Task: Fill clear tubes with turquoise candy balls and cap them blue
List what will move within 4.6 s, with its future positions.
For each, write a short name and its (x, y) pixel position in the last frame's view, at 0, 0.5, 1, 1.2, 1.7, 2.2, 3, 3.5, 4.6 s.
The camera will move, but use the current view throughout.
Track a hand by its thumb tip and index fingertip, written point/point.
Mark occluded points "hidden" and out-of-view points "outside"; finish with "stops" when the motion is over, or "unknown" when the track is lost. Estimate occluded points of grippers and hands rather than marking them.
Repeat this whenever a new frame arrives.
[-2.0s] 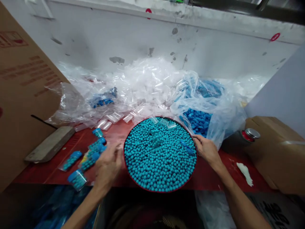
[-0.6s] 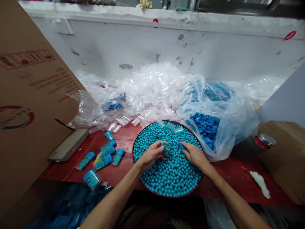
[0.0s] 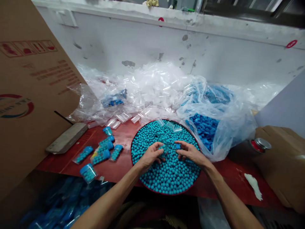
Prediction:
clear candy tube: (163, 151) (163, 153) (163, 156) (163, 155) (164, 157) (164, 158) (164, 158) (162, 159) (134, 148)
blue tube cap: (177, 147) (168, 147) (166, 150) (170, 144) (167, 149) (168, 151) (166, 152) (164, 153) (138, 144)
left hand: (165, 150)/(165, 147) (167, 152)/(169, 148) (168, 152)/(168, 145) (168, 152)/(168, 145) (168, 154)/(167, 143) (169, 157)/(170, 145) (168, 157)/(170, 149) (167, 157)/(166, 149) (137, 147)/(138, 141)
right hand: (177, 150)/(173, 143) (171, 149)/(166, 145) (172, 153)/(165, 148) (175, 149)/(169, 143) (174, 151)/(168, 147) (174, 154)/(169, 154) (170, 155)/(166, 153) (173, 150)/(170, 141) (160, 164)/(160, 147)

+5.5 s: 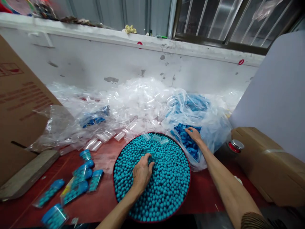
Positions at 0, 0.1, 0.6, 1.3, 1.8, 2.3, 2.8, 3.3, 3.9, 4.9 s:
clear candy tube: (151, 159) (150, 160) (148, 162) (146, 160) (144, 164) (144, 170) (145, 177) (147, 177) (146, 176) (147, 184)
blue tube cap: hidden hidden hidden (160, 152) (157, 160) (155, 161) (147, 168) (149, 169) (146, 167) (146, 173)
handful of blue caps: (187, 132) (185, 134) (168, 147) (162, 155) stops
left hand: (152, 162)/(151, 156) (152, 162)/(151, 158) (149, 164)/(149, 163) (147, 163)/(148, 160) (147, 165)/(146, 161) (147, 169)/(146, 165) (149, 171)/(150, 161) (151, 173)/(152, 162) (150, 174)/(150, 163) (151, 175)/(149, 171)
right hand: (186, 130)/(186, 130) (183, 132)/(182, 132) (173, 144)/(169, 141) (159, 157)/(159, 151) (159, 162)/(152, 159) (158, 166)/(152, 160) (153, 169)/(146, 167) (154, 168)/(149, 166) (155, 173)/(150, 167) (145, 194)/(143, 169)

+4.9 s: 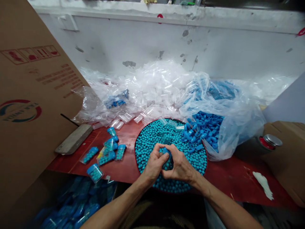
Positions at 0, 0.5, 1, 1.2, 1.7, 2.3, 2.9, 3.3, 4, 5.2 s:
clear candy tube: (166, 160) (150, 152) (116, 146) stops
blue tube cap: (165, 151) (153, 149) (119, 141) stops
clear candy tube: (166, 140) (166, 140) (166, 140) (165, 140) (165, 142) (164, 142) (164, 145) (165, 151) (162, 153) (162, 154)
blue tube cap: hidden hidden hidden hidden (188, 139) (173, 137) (170, 144) (168, 146) (165, 146) (163, 149)
left hand: (170, 154)/(167, 150) (152, 151)/(153, 146) (155, 143)/(155, 138) (167, 143)/(166, 136) (168, 143)/(166, 141) (167, 144)/(166, 142) (166, 146)/(166, 144) (167, 150)/(168, 141) (165, 149)/(166, 141) (165, 153)/(164, 141)
right hand: (163, 169)/(162, 148) (159, 166)/(161, 146) (181, 140)/(180, 141) (183, 136)/(181, 138) (187, 141)/(185, 139) (174, 137)/(169, 133) (171, 144)/(168, 137) (170, 143)/(165, 140) (170, 145)/(167, 147) (163, 159)/(162, 145)

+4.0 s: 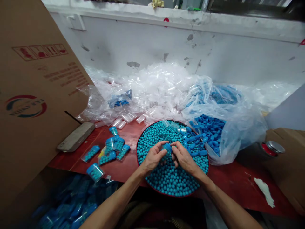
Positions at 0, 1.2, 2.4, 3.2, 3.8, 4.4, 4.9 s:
clear candy tube: (165, 154) (164, 156) (164, 164) (118, 146) (118, 150) stops
blue tube cap: (167, 147) (165, 150) (163, 155) (122, 142) (126, 143) stops
blue tube cap: hidden hidden hidden (189, 143) (177, 146) (175, 146) (176, 142)
left hand: (168, 151)/(169, 143) (168, 155)/(167, 143) (167, 156)/(165, 152) (128, 146)/(127, 139) (168, 143)/(171, 139) (165, 144)/(167, 136) (167, 143)/(168, 138)
right hand: (173, 147)/(170, 148) (165, 161)/(165, 146) (160, 176)/(162, 154) (186, 146)/(183, 143) (179, 150)/(177, 145) (180, 147)/(179, 147) (181, 148)/(181, 146)

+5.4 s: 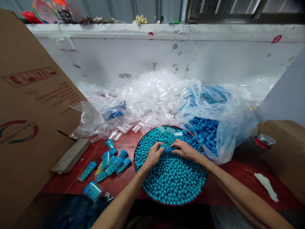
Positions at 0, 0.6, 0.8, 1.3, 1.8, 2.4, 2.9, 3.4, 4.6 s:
clear candy tube: (163, 149) (160, 150) (162, 149) (163, 151) (163, 159) (164, 158) (166, 164) (124, 157) (112, 158)
blue tube cap: (169, 149) (169, 153) (168, 146) (165, 146) (164, 153) (166, 152) (165, 155) (129, 153) (114, 152)
left hand: (164, 148)/(166, 145) (162, 148)/(163, 145) (164, 150)/(165, 147) (166, 151)/(165, 142) (166, 154)/(165, 147) (166, 157)/(164, 145) (168, 156)/(167, 152) (129, 155)/(129, 148) (169, 149)/(169, 147)
right hand: (172, 151)/(171, 150) (171, 154)/(171, 151) (172, 148)/(169, 144) (169, 148)/(163, 145) (169, 156)/(164, 158) (166, 165)/(164, 147) (163, 170)/(164, 152) (171, 154)/(169, 148) (180, 142)/(180, 144)

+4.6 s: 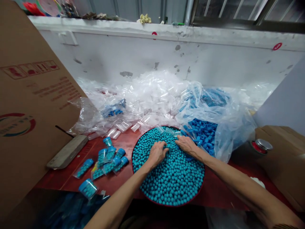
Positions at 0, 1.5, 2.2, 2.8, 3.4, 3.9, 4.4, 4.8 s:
clear candy tube: (165, 146) (164, 152) (167, 161) (165, 164) (163, 167) (165, 165) (165, 167) (164, 165)
blue tube cap: hidden (169, 149) (170, 157) (167, 158) (165, 162) (167, 158) (165, 158) (164, 156)
left hand: (167, 149)/(168, 146) (168, 155)/(169, 144) (170, 160)/(172, 152) (170, 164)/(169, 151) (168, 165)/(167, 158) (168, 164)/(168, 150) (169, 162)/(167, 155) (166, 159)/(166, 150)
right hand: (179, 142)/(178, 145) (172, 150)/(174, 153) (171, 157)/(176, 161) (170, 156)/(171, 161) (171, 167)/(168, 165) (165, 173)/(164, 152) (163, 174)/(162, 155) (161, 175)/(165, 149)

